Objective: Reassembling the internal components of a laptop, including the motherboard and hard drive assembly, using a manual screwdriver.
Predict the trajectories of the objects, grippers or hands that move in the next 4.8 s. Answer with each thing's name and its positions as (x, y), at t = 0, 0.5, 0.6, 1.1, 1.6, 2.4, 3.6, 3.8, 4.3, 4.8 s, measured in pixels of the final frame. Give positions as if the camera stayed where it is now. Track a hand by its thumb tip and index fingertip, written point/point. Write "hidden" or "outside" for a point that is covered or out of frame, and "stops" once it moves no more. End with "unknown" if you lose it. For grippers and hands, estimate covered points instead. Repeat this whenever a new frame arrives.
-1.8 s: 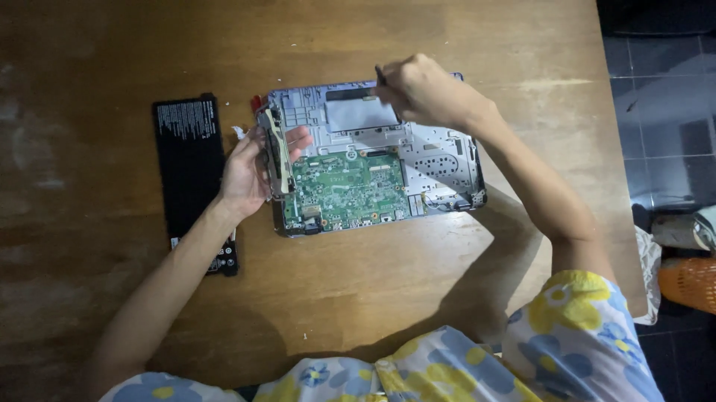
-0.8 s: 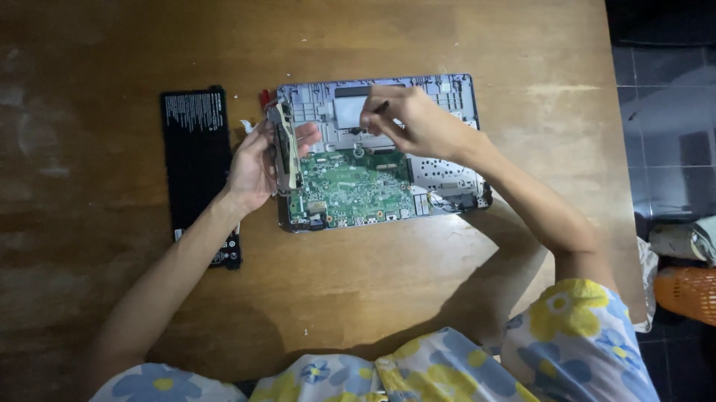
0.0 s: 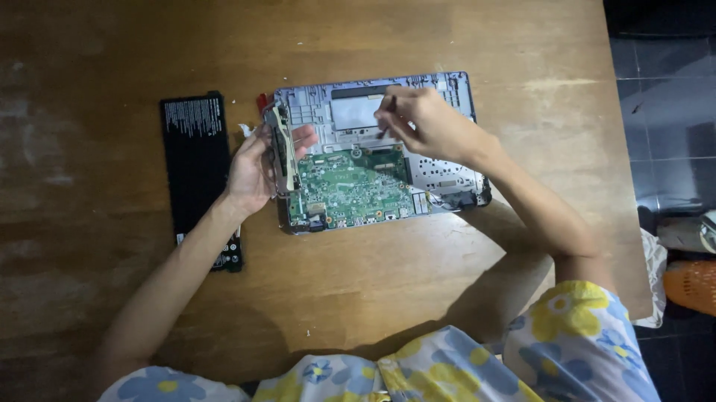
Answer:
metal touchpad assembly with small green board: (283, 150) (283, 149) (282, 148) (284, 150) (283, 149) (282, 151) (284, 151) (286, 149) (208, 127) (222, 96)
thin black brush: (388, 115) (387, 115) (375, 127) (374, 129) (363, 114) (419, 96) (387, 111) (375, 120) (355, 109) (257, 212)
left hand: (271, 130)/(282, 123) (272, 130)/(281, 122) (272, 130)/(280, 124) (271, 131)/(284, 123) (272, 129)/(285, 125) (273, 132)/(286, 124) (273, 130)/(282, 125) (273, 128)/(282, 124) (184, 101)/(208, 94) (188, 76)/(202, 61)
right hand: (378, 121)/(392, 140) (370, 124)/(380, 146) (360, 133)/(368, 152) (360, 138)/(369, 155) (349, 129)/(360, 145) (409, 108)/(420, 120) (384, 122)/(398, 138) (360, 130)/(371, 148) (353, 110)/(352, 128) (295, 191)/(249, 200)

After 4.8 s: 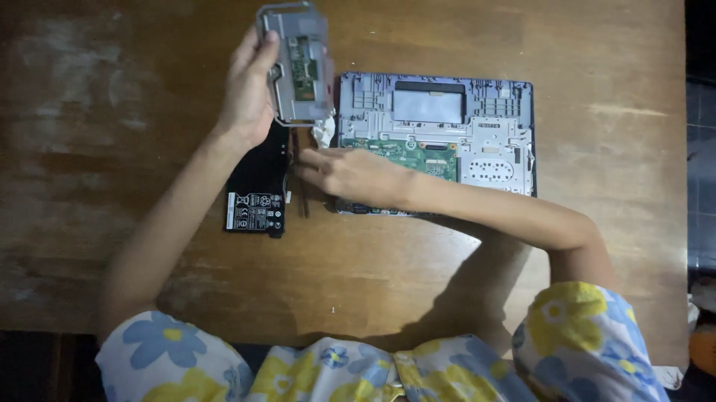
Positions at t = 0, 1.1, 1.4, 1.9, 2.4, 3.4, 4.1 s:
metal touchpad assembly with small green board: (298, 65) (435, 102) (431, 105) (445, 105) (445, 109) (446, 107) (433, 105)
thin black brush: (302, 184) (325, 192) stops
left hand: (273, 40)/(287, 28) (392, 109)/(399, 83) (396, 119)/(399, 91) (425, 127)/(443, 92) (452, 132)/(466, 95) (451, 126)/(466, 93) (330, 85)/(321, 80)
right hand: (344, 168)/(301, 168) (458, 100)/(460, 102) (486, 102)/(487, 96) (474, 117)/(470, 94) (483, 116)/(493, 82) (491, 105)/(490, 76) (435, 91)/(426, 69)

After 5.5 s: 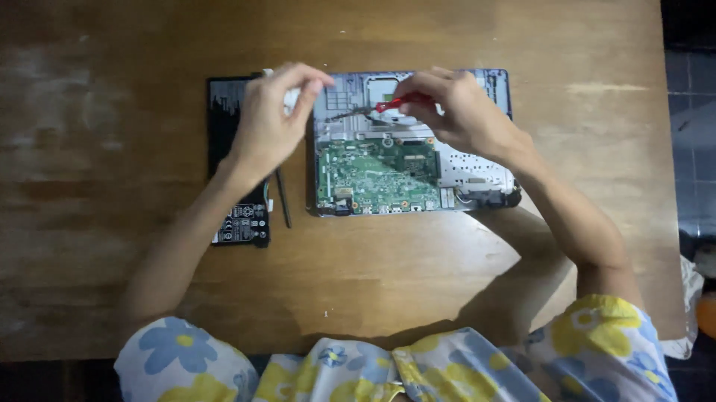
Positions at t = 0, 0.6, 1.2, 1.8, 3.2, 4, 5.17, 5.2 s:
red-handled screwdriver: (389, 105) (411, 118) (413, 121) (410, 123) (438, 115) (462, 129) (457, 159) (457, 159)
left hand: (323, 84)/(331, 82) (371, 123)/(383, 115) (382, 119)/(389, 118) (382, 109)/(381, 115) (372, 111)/(382, 107) (417, 198)/(424, 156) (418, 194)/(423, 163) (418, 195)/(423, 163)
right hand: (403, 107)/(396, 98) (427, 118)/(419, 118) (425, 120)/(420, 114) (421, 125)/(414, 112) (441, 122)/(447, 116) (454, 135)/(460, 126) (449, 163)/(449, 154) (449, 164)/(449, 154)

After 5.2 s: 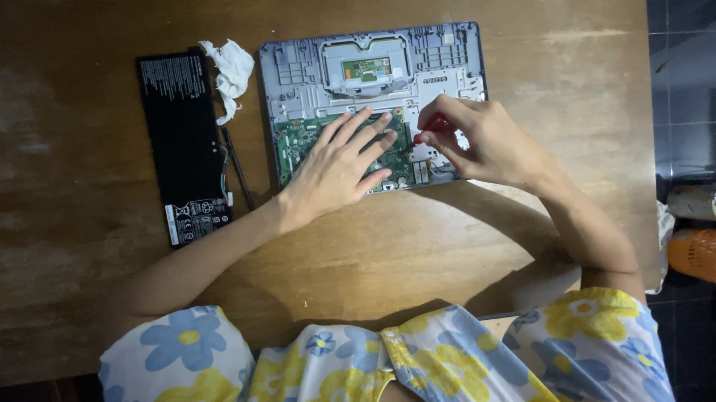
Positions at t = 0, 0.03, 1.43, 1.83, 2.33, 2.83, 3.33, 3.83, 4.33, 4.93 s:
red-handled screwdriver: (427, 132) (428, 132) (411, 144) (412, 145) (411, 143) (418, 139) (424, 136) (430, 132) (468, 154) (455, 167)
left hand: (391, 172)/(394, 137) (391, 172)/(394, 136) (394, 173)/(396, 137) (393, 172)/(396, 138) (392, 171)/(396, 137) (390, 172)/(399, 138) (392, 172)/(393, 145) (391, 173)/(400, 135) (408, 192)/(429, 167) (414, 195)/(429, 177)
right hand: (420, 137)/(419, 127) (420, 138)/(419, 127) (418, 140)/(427, 136) (422, 136)/(434, 138) (432, 134)/(433, 136) (426, 138)/(416, 143) (426, 139)/(415, 135) (423, 137)/(455, 130) (477, 151)/(492, 150) (458, 166)/(485, 167)

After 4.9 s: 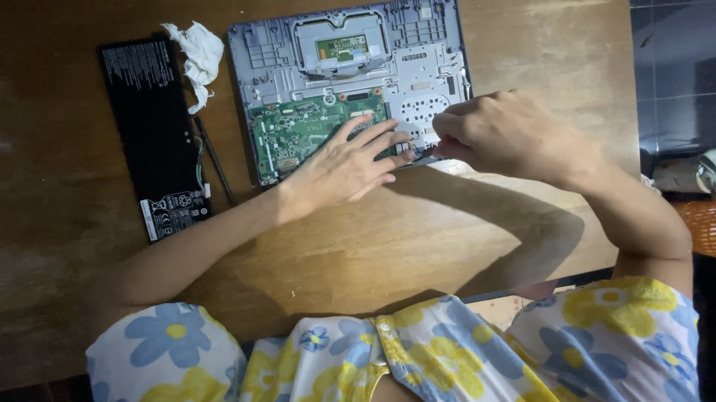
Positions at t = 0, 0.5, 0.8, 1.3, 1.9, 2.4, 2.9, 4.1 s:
left hand: (397, 180)/(411, 161) (396, 179)/(407, 162) (396, 181)/(407, 160) (389, 178)/(401, 163) (386, 184)/(373, 182) (386, 182)/(404, 164) (381, 182)/(408, 161) (382, 179)/(400, 163)
right hand: (439, 147)/(467, 147) (437, 147)/(463, 147) (434, 149)/(447, 149) (449, 155)/(448, 152) (442, 153)/(431, 149) (449, 145)/(436, 148) (430, 150)/(437, 150) (425, 157)/(442, 149)

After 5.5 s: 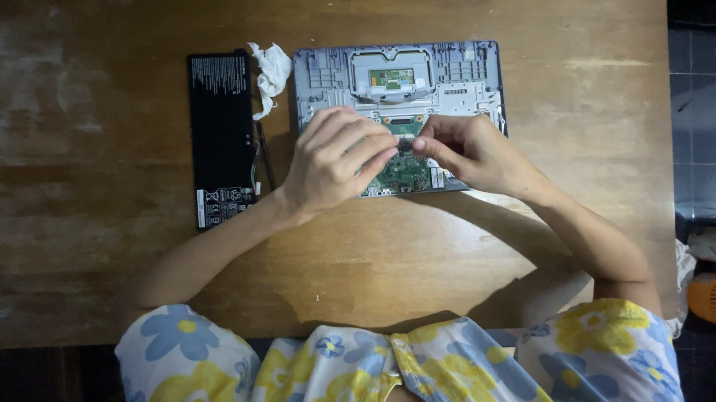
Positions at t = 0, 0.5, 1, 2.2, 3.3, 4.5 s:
red-handled screwdriver: (414, 146) (410, 136) (410, 136) (415, 127) (423, 122) (415, 174)
left hand: (393, 149)/(394, 143) (386, 129)/(389, 130) (378, 134)/(384, 132) (385, 110)/(386, 112) (376, 108)/(378, 109) (377, 178)/(401, 113)
right hand: (416, 143)/(427, 162) (410, 136)/(419, 153) (408, 142)/(409, 133) (410, 131)/(422, 124) (420, 128)/(433, 123) (411, 179)/(425, 168)

